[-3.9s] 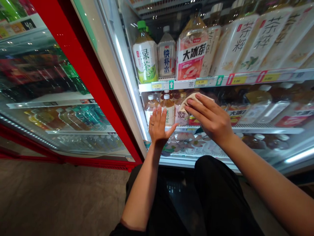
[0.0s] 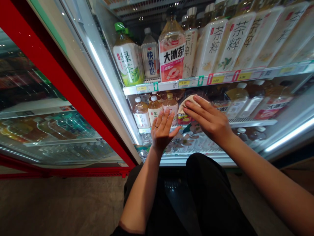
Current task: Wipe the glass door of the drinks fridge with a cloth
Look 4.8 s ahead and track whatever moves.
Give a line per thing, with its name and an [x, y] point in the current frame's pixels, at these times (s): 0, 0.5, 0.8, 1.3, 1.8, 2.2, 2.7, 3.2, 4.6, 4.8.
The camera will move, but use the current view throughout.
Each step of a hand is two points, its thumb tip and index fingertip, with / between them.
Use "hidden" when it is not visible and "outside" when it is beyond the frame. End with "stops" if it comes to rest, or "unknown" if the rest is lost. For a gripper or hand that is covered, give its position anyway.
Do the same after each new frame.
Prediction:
small white cloth: [189, 103] [191, 106] [196, 101] [195, 106] [203, 105] [205, 104] [211, 104] [218, 103] [233, 101] [246, 100]
left hand: [179, 125]/[172, 112] [181, 126]/[177, 113] [186, 125]/[183, 112] [187, 123]/[184, 110] [184, 124]/[184, 114] [187, 123]/[187, 113] [191, 119]/[196, 106] [190, 119]/[193, 106] [201, 117]/[206, 101] [201, 118]/[206, 103]
right hand: [196, 116]/[186, 108] [197, 119]/[188, 112] [203, 115]/[195, 106] [198, 120]/[193, 111] [207, 118]/[202, 110] [208, 117]/[205, 107] [215, 116]/[214, 108] [219, 117]/[219, 109] [232, 117]/[237, 105] [242, 114]/[245, 102]

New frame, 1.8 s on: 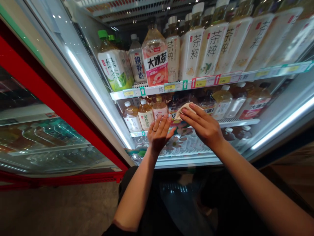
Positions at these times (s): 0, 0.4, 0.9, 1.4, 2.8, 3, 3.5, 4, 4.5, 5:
small white cloth: [184, 109] [186, 108] [192, 108] [198, 107] [212, 105] [224, 103] [222, 102] [222, 104] [235, 103] [241, 104]
left hand: [172, 127]/[169, 117] [174, 126]/[171, 117] [177, 122]/[179, 110] [177, 122]/[178, 110] [188, 120]/[191, 105] [187, 120]/[191, 106] [188, 120]/[193, 106] [194, 122]/[201, 109] [206, 117]/[217, 102] [206, 116]/[218, 101]
right hand: [190, 121]/[182, 115] [190, 120]/[184, 112] [197, 119]/[192, 112] [201, 120]/[197, 113] [214, 119]/[214, 109] [222, 116]/[222, 106] [221, 116]/[222, 104] [221, 119]/[227, 108] [232, 117]/[241, 107] [236, 116]/[245, 106]

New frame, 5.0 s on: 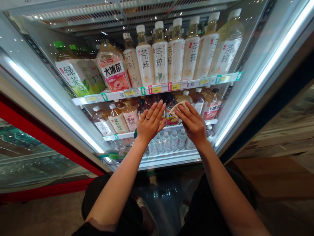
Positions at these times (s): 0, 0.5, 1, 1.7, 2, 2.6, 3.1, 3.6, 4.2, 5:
small white cloth: [180, 108] [186, 107] [192, 103] [196, 104] [196, 103] [205, 100] [205, 99] [204, 100] [203, 103] [202, 104]
left hand: [162, 119]/[164, 105] [165, 123]/[171, 113] [169, 128]/[179, 119] [172, 124]/[184, 115] [177, 124]/[191, 114] stops
right hand: [182, 118]/[177, 110] [187, 119]/[184, 111] [195, 116]/[192, 106] [200, 117]/[195, 107] [201, 116]/[195, 106] [207, 114]/[203, 101] [205, 114]/[204, 101] [203, 115]/[204, 103] [204, 115]/[202, 104] [205, 117]/[202, 105]

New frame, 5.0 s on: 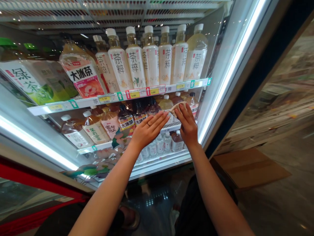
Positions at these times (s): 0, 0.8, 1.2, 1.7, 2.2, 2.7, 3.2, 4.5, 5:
small white cloth: [179, 108] [191, 103] [191, 104] [192, 104] [191, 105] [200, 101] [194, 103] [210, 98] [213, 97]
left hand: [159, 127]/[169, 117] [159, 127]/[171, 118] [162, 130]/[176, 122] [171, 124]/[187, 115] [172, 124]/[189, 116] [172, 124]/[189, 116] [173, 124]/[186, 116] stops
right hand: [184, 120]/[178, 109] [193, 117]/[190, 103] [192, 118]/[191, 104] [194, 117]/[193, 104] [195, 118]/[192, 103] [202, 113]/[200, 99] [197, 116]/[193, 103] [207, 110]/[211, 93] [209, 108]/[213, 93]

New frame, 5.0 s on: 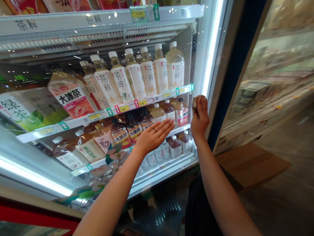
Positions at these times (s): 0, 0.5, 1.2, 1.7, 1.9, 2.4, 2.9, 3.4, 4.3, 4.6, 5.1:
small white cloth: [197, 102] [202, 100] [202, 100] [202, 101] [214, 95] [215, 93] [213, 99] [200, 107] [208, 105] [201, 107] [196, 111]
left hand: [162, 133]/[174, 125] [171, 129]/[185, 120] [179, 130]/[190, 122] [178, 129]/[190, 122] [178, 129]/[190, 122] [178, 129]/[190, 122] stops
right hand: [196, 112]/[196, 98] [200, 109]/[203, 96] [202, 109]/[202, 95] [207, 109]/[201, 98] [213, 106]/[213, 91] [214, 104]/[217, 88] [212, 109]/[214, 94] [207, 116]/[201, 104] [209, 114]/[209, 100] [206, 116]/[201, 103] [200, 118]/[197, 106]

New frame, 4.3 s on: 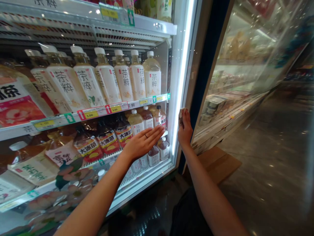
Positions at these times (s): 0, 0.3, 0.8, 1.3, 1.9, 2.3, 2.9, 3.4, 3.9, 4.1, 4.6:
small white cloth: [182, 114] [176, 116] [171, 119] [168, 118] [171, 116] [160, 120] [153, 124] [152, 124] [156, 121] [152, 123] [151, 122]
left hand: [153, 139]/[164, 132] [152, 140]/[164, 132] [152, 140]/[164, 132] [153, 140]/[163, 132] [153, 141]/[163, 133] [144, 139]/[154, 129] [135, 138]/[146, 129] stops
right hand: [182, 122]/[183, 109] [180, 124]/[176, 112] [175, 127]/[172, 115] [172, 126]/[167, 115] [174, 125]/[171, 114] [163, 128]/[160, 118] [155, 133]/[151, 124] [154, 133]/[151, 125] [157, 130]/[155, 120] [154, 132]/[150, 124] [152, 132]/[148, 124]

